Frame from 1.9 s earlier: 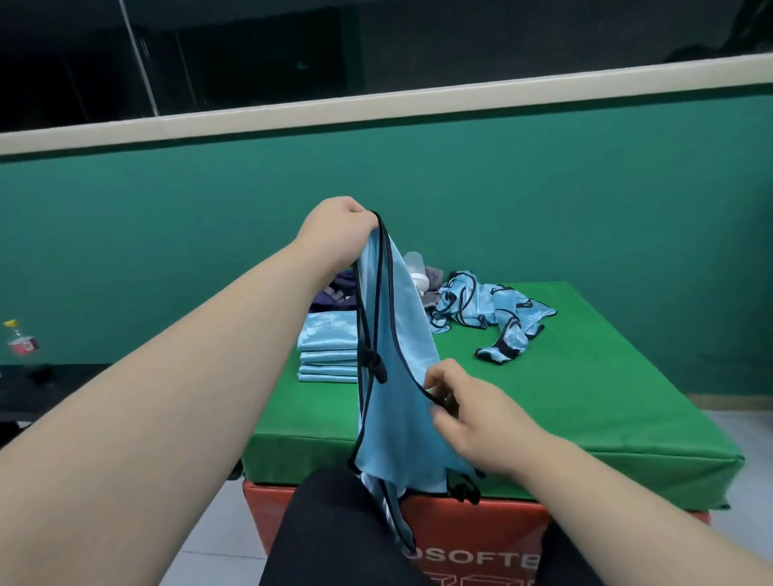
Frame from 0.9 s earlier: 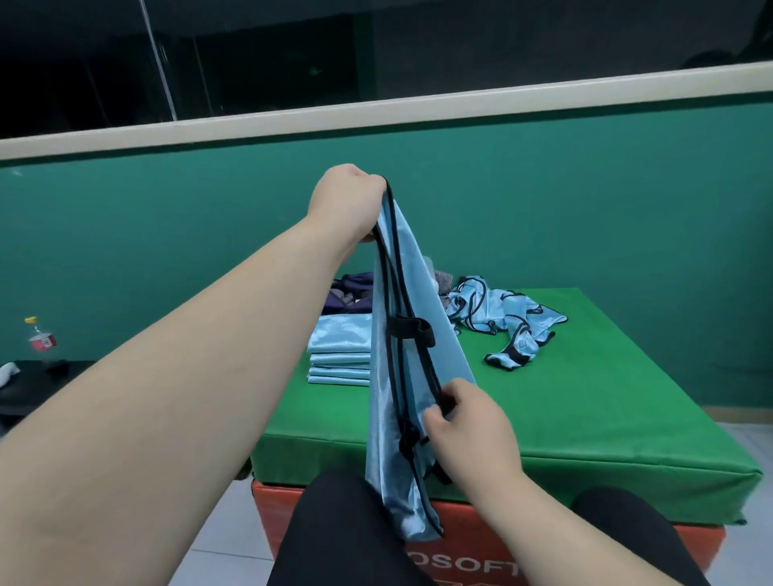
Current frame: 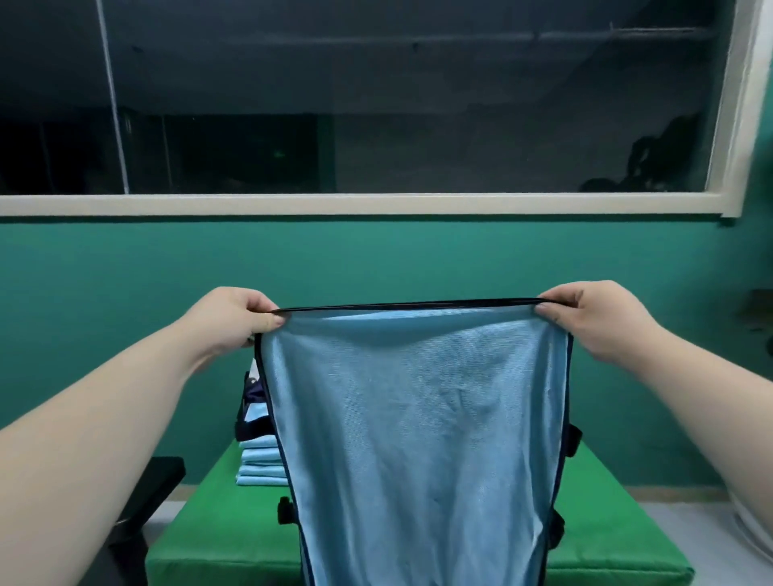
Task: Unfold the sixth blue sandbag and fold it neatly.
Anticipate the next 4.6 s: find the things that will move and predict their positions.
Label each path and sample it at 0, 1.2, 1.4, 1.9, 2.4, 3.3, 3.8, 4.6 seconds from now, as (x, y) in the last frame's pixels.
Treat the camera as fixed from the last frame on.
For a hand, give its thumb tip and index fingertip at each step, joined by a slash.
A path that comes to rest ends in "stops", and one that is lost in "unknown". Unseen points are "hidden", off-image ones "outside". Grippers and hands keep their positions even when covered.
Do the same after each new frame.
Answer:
light blue fabric sandbag with black trim and straps: (417, 453) (437, 316) (438, 254) (449, 360) (450, 529) (441, 516) (439, 515) (443, 506)
left hand: (283, 322)/(279, 325) (344, 232)/(340, 228) (338, 172)/(338, 165) (328, 334)/(326, 334) (315, 461)/(311, 467) (355, 424)/(357, 427) (361, 448)/(360, 449) (409, 465)/(408, 454)
right hand: (536, 308)/(532, 311) (516, 205)/(513, 207) (542, 139)/(531, 137) (571, 320)/(565, 315) (578, 456)/(568, 450) (517, 439)/(521, 435) (503, 457)/(508, 455) (442, 441)/(444, 442)

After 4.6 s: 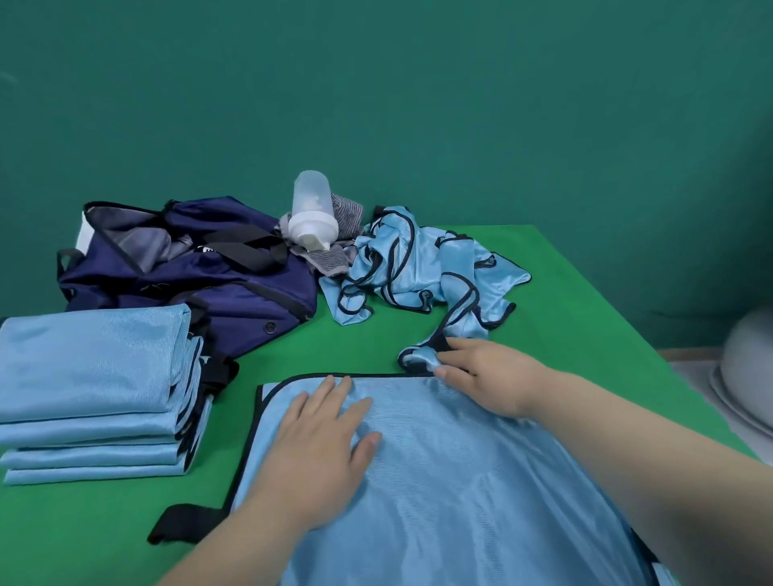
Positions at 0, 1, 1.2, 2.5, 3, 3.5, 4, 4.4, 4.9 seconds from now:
light blue fabric sandbag with black trim and straps: (435, 489) (442, 519) (437, 506) (417, 501) (425, 505) (442, 516) (428, 513) (425, 514) (410, 501)
left hand: (375, 431)/(372, 390) (383, 437)/(370, 400) (374, 442)/(367, 406) (589, 513)/(573, 460) outside/(630, 579) (607, 582)/(606, 576) (603, 569)/(604, 568) outside/(610, 578) outside/(632, 563)
right hand: (436, 369)/(435, 360) (583, 452)/(570, 424) (579, 434)/(564, 398) (677, 559)/(647, 512) (674, 564)/(624, 510) outside/(709, 568) outside outside (760, 582)/outside

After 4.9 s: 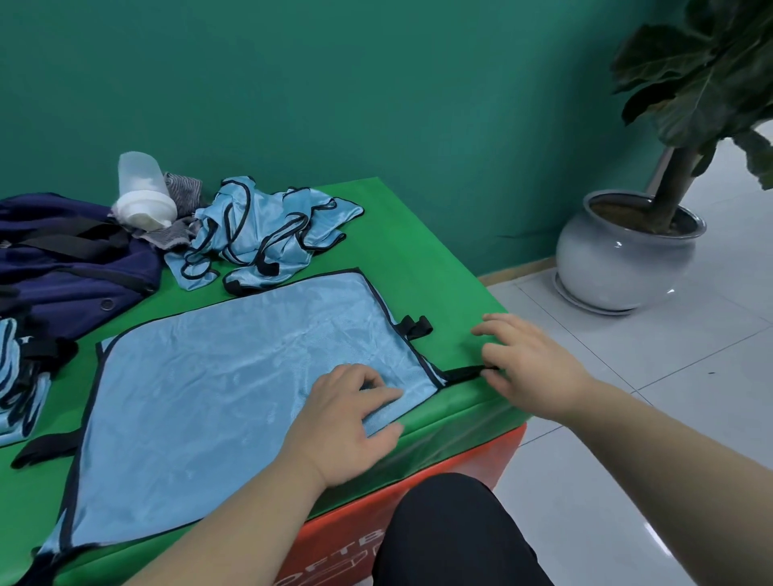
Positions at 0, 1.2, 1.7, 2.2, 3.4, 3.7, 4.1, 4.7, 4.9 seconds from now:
light blue fabric sandbag with black trim and straps: (236, 396) (234, 400) (235, 400) (239, 401) (259, 392) (234, 400) stops
left hand: (398, 422)/(403, 390) (371, 409)/(396, 395) (371, 411)/(394, 398) (373, 410)/(394, 396) outside/(49, 555) (14, 577)/(45, 528) outside/(37, 564) (56, 570)/(42, 577) outside
right hand: (489, 380)/(498, 373) (416, 323)/(406, 306) (412, 329)/(428, 327) (409, 318)/(422, 306) (117, 494)/(114, 460) (71, 514)/(77, 478) (43, 546)/(67, 475) (54, 537)/(73, 463) (53, 538)/(73, 465)

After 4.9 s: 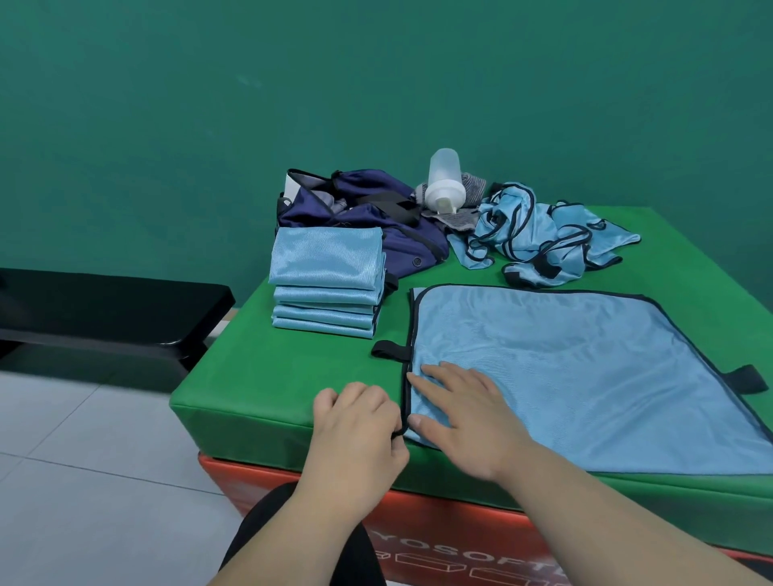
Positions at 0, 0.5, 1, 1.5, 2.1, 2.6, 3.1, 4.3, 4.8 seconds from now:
light blue fabric sandbag with black trim and straps: (568, 377) (573, 378) (564, 374) (553, 375) (553, 374) (573, 396) (588, 417) (530, 372) (542, 375)
left hand: (393, 448)/(391, 441) (408, 434)/(403, 416) (395, 437)/(404, 431) (416, 487)/(419, 442) (385, 442)/(401, 430) (388, 456)/(410, 448) (398, 420)/(418, 414) (470, 380)/(455, 370) (434, 374)/(430, 346)
right hand: (415, 415)/(409, 369) (421, 413)/(415, 363) (478, 405)/(459, 384) (737, 494)/(712, 456) (752, 485)/(739, 456) outside outside (626, 365)/(619, 353) (697, 374)/(668, 345)

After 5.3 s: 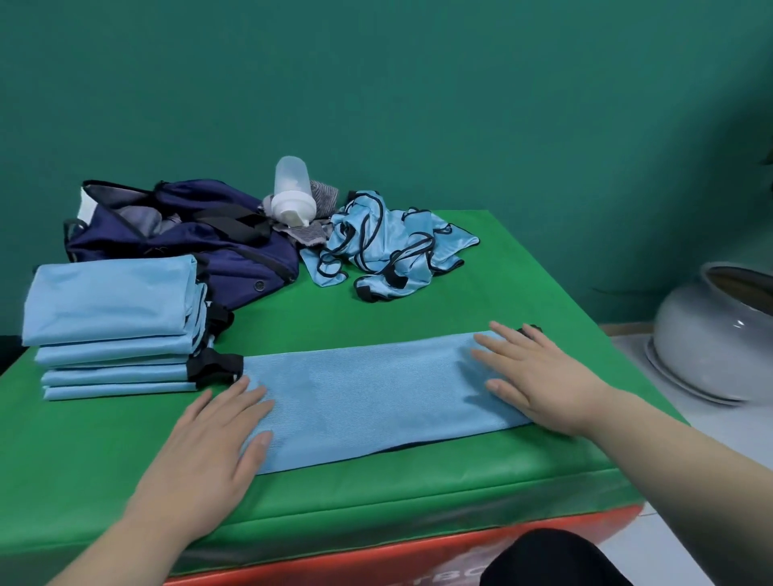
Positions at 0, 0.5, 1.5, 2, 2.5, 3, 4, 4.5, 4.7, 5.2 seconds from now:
light blue fabric sandbag with black trim and straps: (377, 400) (399, 392) (398, 395) (395, 395) (386, 397) (375, 402) (372, 403) (372, 404) (376, 402) (396, 398)
left hand: (268, 429)/(270, 411) (249, 450)/(261, 428) (214, 481)/(251, 447) (213, 484)/(244, 449) (249, 465)/(254, 461) (474, 434)/(469, 418) (488, 422)/(481, 400) (484, 421)/(480, 400) (487, 423)/(483, 403) (416, 473)/(410, 417)
right hand: (492, 378)/(470, 348) (284, 446)/(286, 392) (283, 444)/(282, 397) (280, 449)/(281, 398) (320, 454)/(321, 418) (519, 427)/(514, 385) (538, 401)/(524, 373) (551, 395)/(527, 370) (564, 406)/(530, 373) (477, 420)/(439, 383)

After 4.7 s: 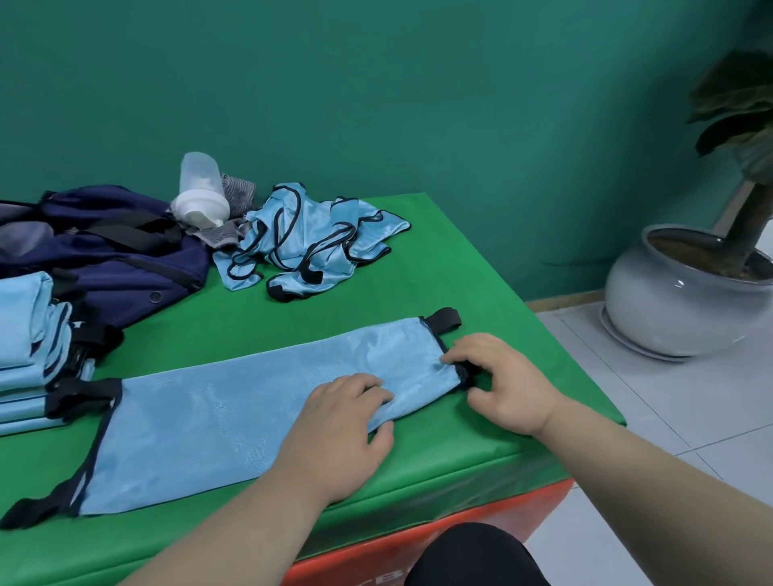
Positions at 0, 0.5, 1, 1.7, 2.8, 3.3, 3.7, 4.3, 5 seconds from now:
light blue fabric sandbag with black trim and straps: (266, 413) (277, 407) (270, 406) (238, 417) (47, 331) (107, 278) (99, 38) (176, 376) (223, 455)
left hand: (388, 421)/(394, 398) (295, 489)/(297, 426) (102, 540)/(111, 503) (120, 478)/(95, 503) outside outside outside (104, 402)/(88, 347) (175, 458)/(179, 419)
right hand: (475, 391)/(443, 360) (371, 420)/(337, 383) (164, 397)/(134, 395) (146, 389)/(121, 399) (122, 114)/outside (172, 104)/(102, 2) outside (284, 350)/(247, 330) (297, 414)/(261, 403)

